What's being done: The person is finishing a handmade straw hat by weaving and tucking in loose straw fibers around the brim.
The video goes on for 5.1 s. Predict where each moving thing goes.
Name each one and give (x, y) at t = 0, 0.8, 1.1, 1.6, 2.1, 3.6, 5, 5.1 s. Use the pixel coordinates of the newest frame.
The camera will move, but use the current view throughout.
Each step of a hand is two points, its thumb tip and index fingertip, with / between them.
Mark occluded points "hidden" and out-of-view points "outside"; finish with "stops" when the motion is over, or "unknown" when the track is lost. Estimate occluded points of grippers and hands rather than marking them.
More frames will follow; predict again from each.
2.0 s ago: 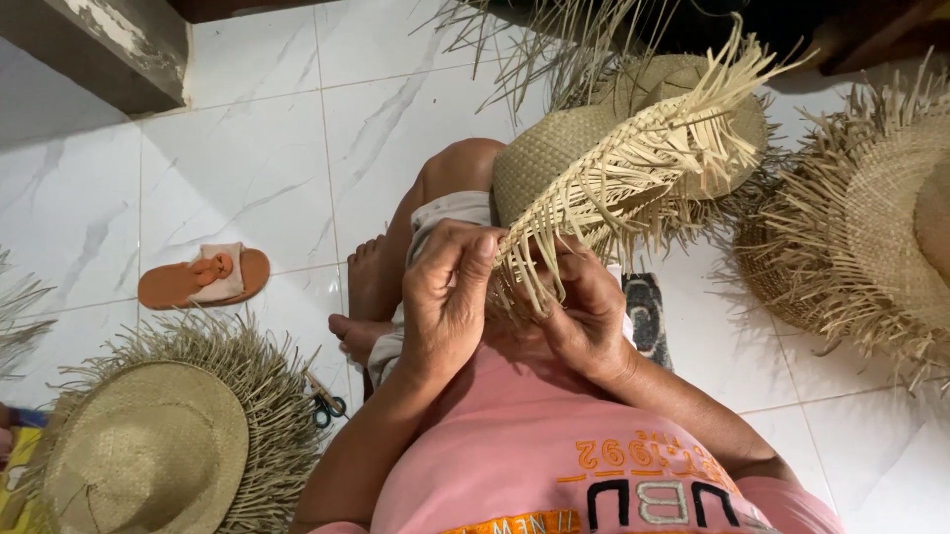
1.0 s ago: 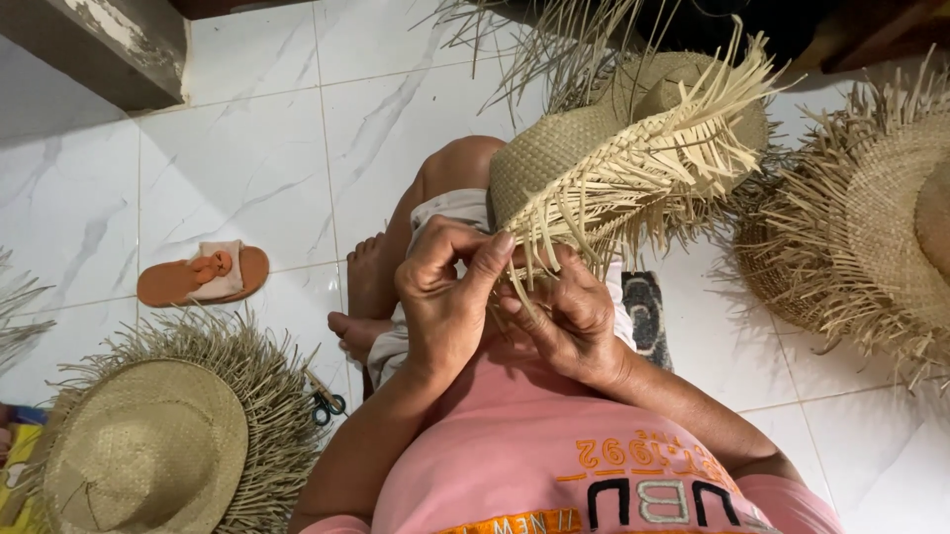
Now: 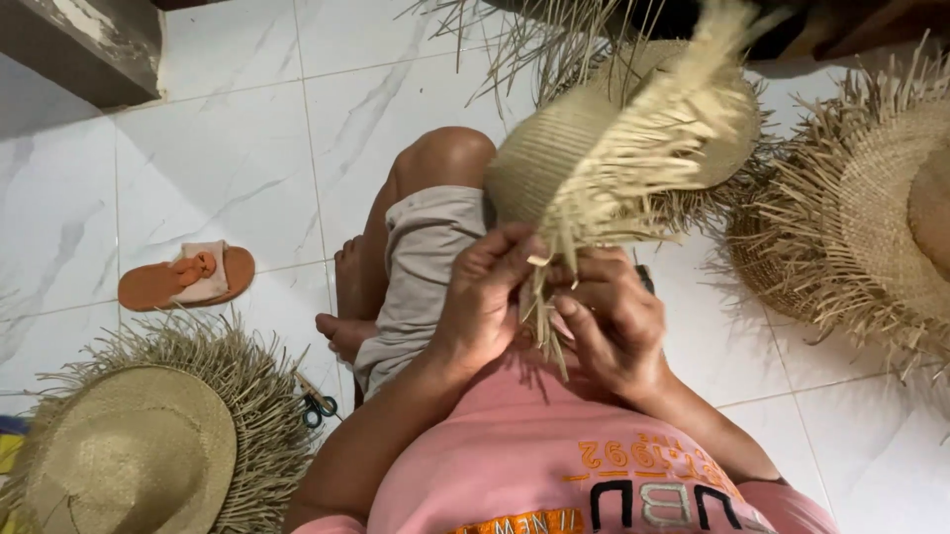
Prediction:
straw hat with fringed brim: (601, 160) (586, 178) stops
left hand: (541, 247)/(547, 245) (499, 267)/(509, 261) (504, 268)/(513, 260) (505, 275)/(515, 262) (506, 271)/(508, 255) (500, 262)/(509, 263) (467, 246)/(491, 269) (468, 249)/(493, 271)
right hand: (562, 303)/(564, 298) (535, 310)/(544, 298) (524, 295)/(536, 290) (531, 308)/(536, 297) (524, 314)/(525, 306) (513, 310)/(515, 304) (519, 303)/(523, 286) (519, 307)/(523, 283)

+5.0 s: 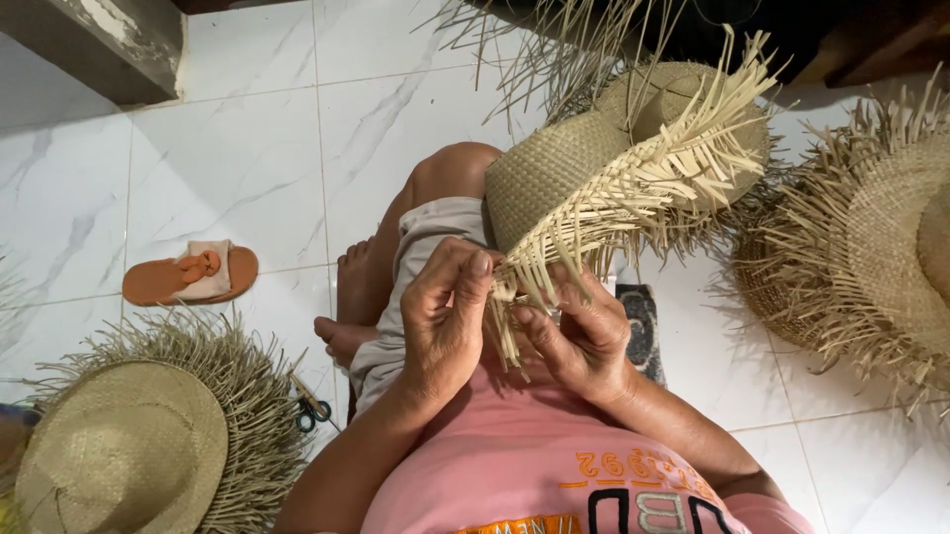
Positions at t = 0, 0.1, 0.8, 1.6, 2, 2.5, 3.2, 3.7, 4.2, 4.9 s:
left hand: (485, 256)/(507, 279) (486, 258)/(509, 280) (509, 267)/(516, 260) (471, 259)/(507, 263) (490, 266)/(513, 264) (511, 268)/(513, 265) (465, 257)/(493, 273) (510, 272)/(515, 268) (479, 255)/(494, 270) (478, 265)/(506, 271)
right hand: (530, 314)/(535, 298) (530, 317)/(535, 294) (519, 319)/(519, 311) (532, 315)/(534, 293) (517, 319)/(520, 301) (511, 325)/(518, 300) (531, 320)/(522, 304) (521, 325)/(509, 310) (521, 334)/(516, 342) (533, 306)/(525, 294)

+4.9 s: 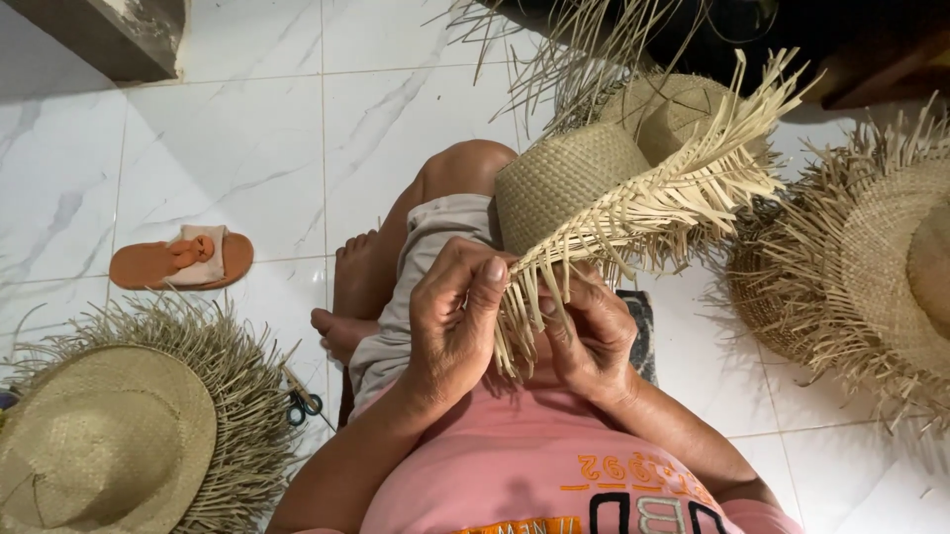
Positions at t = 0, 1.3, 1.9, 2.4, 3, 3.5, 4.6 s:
left hand: (497, 261)/(524, 269) (531, 266)/(536, 259) (505, 257)/(517, 278) (506, 263)/(523, 281) (524, 268)/(533, 276) stops
right hand: (544, 306)/(537, 293) (534, 319)/(525, 319) (541, 312)/(541, 300) (530, 323)/(538, 306) (537, 316)/(556, 295) (530, 315)/(552, 284) (521, 311)/(543, 268)

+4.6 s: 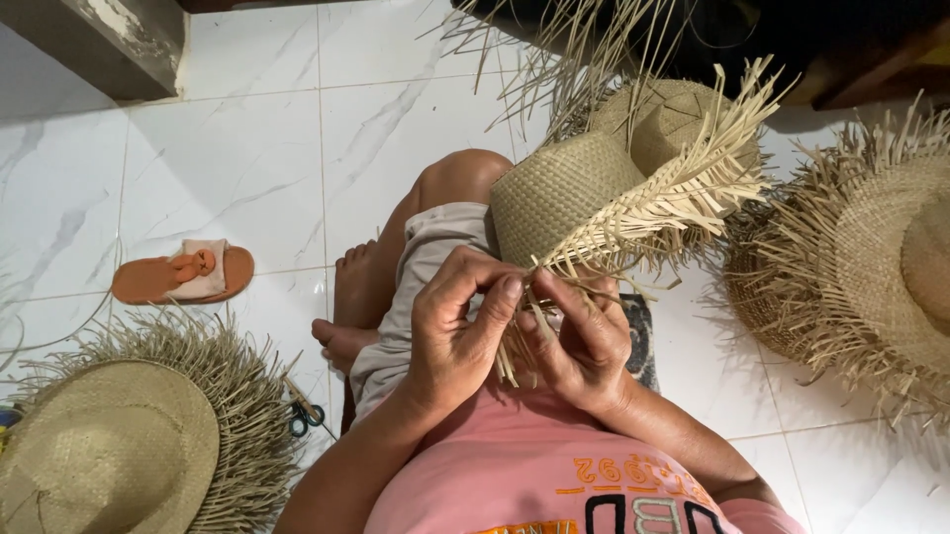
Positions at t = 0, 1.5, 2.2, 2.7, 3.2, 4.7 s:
right hand: (513, 316)/(534, 273) (519, 314)/(519, 314) (525, 310)/(529, 295) (534, 311)/(533, 302) (527, 314)/(545, 294) (518, 332)/(526, 333)

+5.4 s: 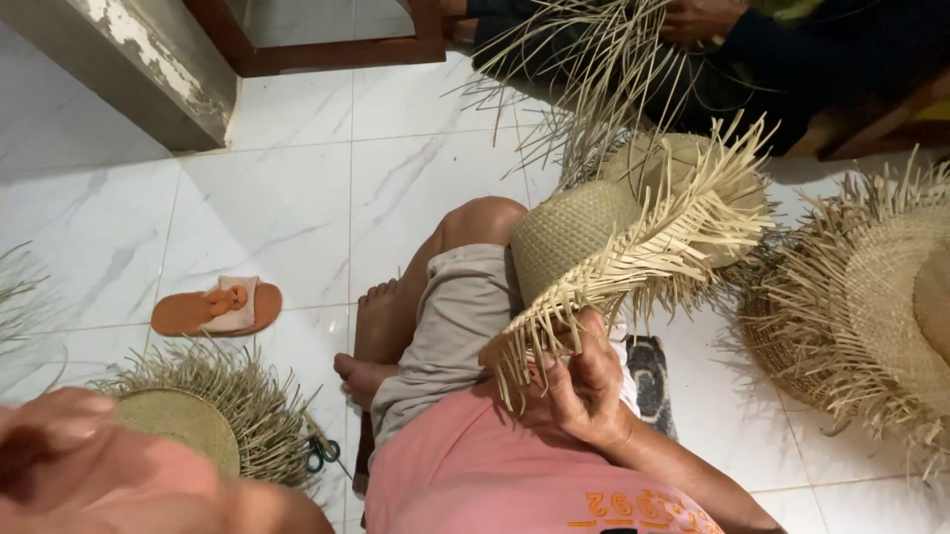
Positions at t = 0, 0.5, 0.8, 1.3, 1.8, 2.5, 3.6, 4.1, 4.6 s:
straw hat with fringed brim: (620, 252) (623, 254) (623, 251) (621, 240) (618, 249) (627, 231) stops
left hand: outside/(27, 410) outside/(16, 341) outside/(55, 341) (307, 346)/(266, 253) outside/(620, 452) (532, 295)/(535, 282) (536, 302)/(540, 290) (535, 296)/(541, 299) (526, 290)/(538, 297)
right hand: (544, 359)/(540, 345) (547, 357)/(542, 337) (544, 355)/(536, 338) (540, 347)/(533, 334) (550, 344)/(541, 327) (548, 357)/(557, 351) (541, 339)/(539, 331) stops

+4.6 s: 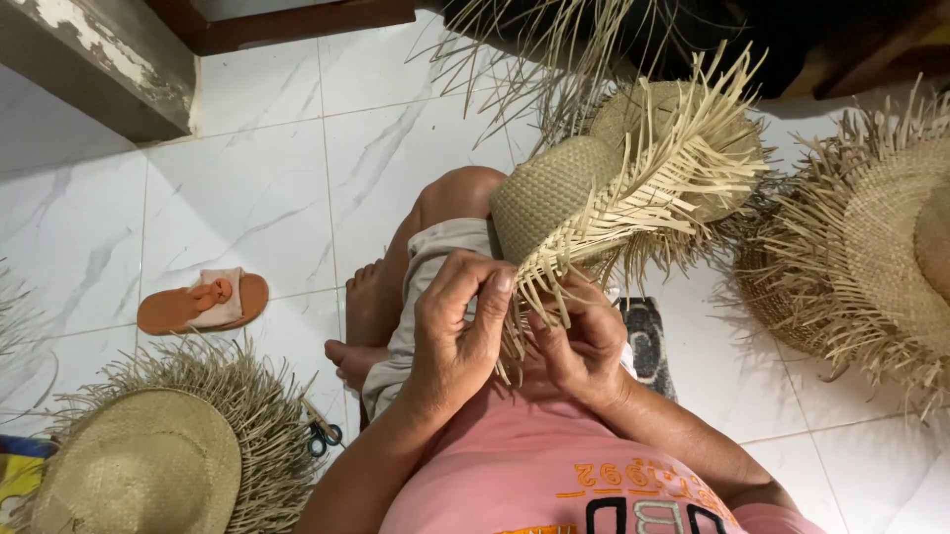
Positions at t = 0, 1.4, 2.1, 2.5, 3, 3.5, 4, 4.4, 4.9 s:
left hand: (506, 273)/(521, 278) (519, 282)/(523, 276) (527, 289)/(532, 287) (522, 287)/(532, 293) (523, 294)/(534, 281) (521, 291)/(528, 280) (515, 285)/(523, 286) (518, 289)/(519, 278) (522, 294)/(525, 283)

